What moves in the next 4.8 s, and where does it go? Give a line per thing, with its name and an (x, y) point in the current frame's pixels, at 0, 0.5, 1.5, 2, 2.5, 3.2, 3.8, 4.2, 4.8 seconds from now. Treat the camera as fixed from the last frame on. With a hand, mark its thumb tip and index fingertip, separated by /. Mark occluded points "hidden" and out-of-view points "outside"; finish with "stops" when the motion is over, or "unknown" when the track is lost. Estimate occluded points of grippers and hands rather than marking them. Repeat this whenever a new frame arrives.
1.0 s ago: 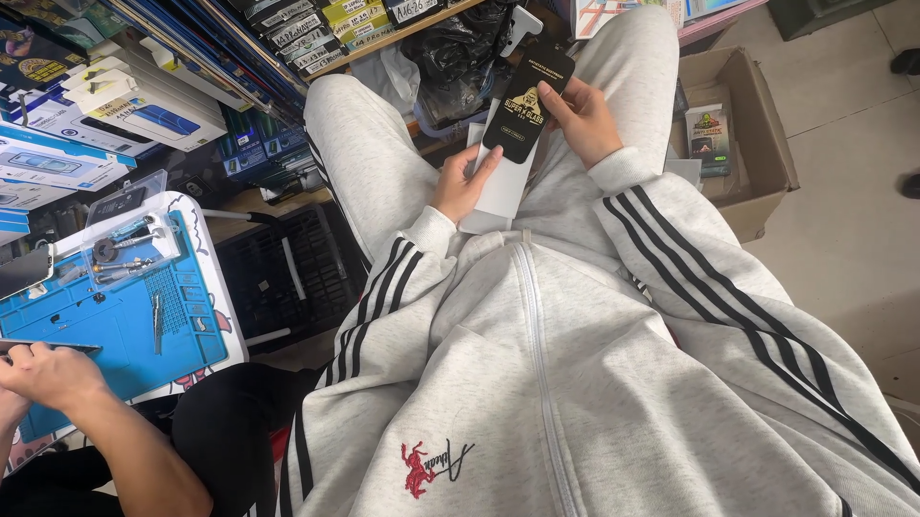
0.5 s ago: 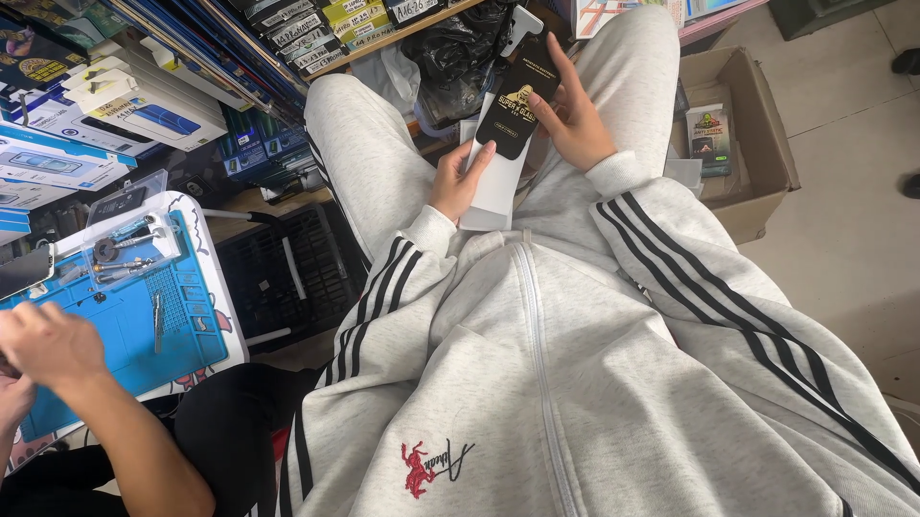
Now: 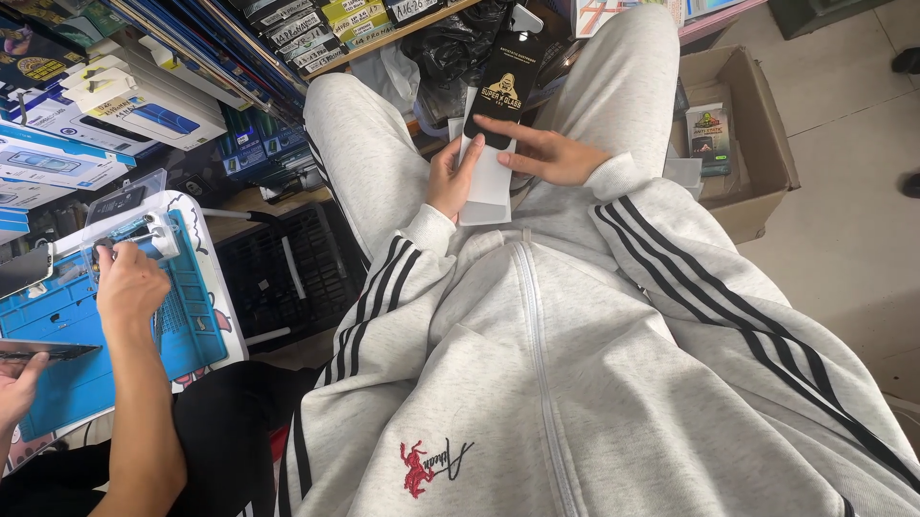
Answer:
black screen protector with gold logo: (505, 89) (520, 99) (518, 97) (509, 89) (507, 88) (492, 79) (521, 95) (514, 91) (525, 104)
left hand: (484, 138)/(489, 141) (491, 143)/(500, 151) (496, 138)/(502, 145) (487, 134)/(493, 137) (481, 138)/(490, 138) (469, 134)/(479, 134) (490, 142)/(493, 158) (487, 142)/(492, 146) (494, 147)/(502, 156)
right hand: (490, 155)/(474, 122) (530, 94)/(527, 48) (520, 107)/(506, 74) (501, 141)/(484, 95) (516, 116)/(505, 72) (504, 162)/(477, 136) (544, 80)/(556, 25) (501, 152)/(481, 110) (542, 80)/(550, 29)

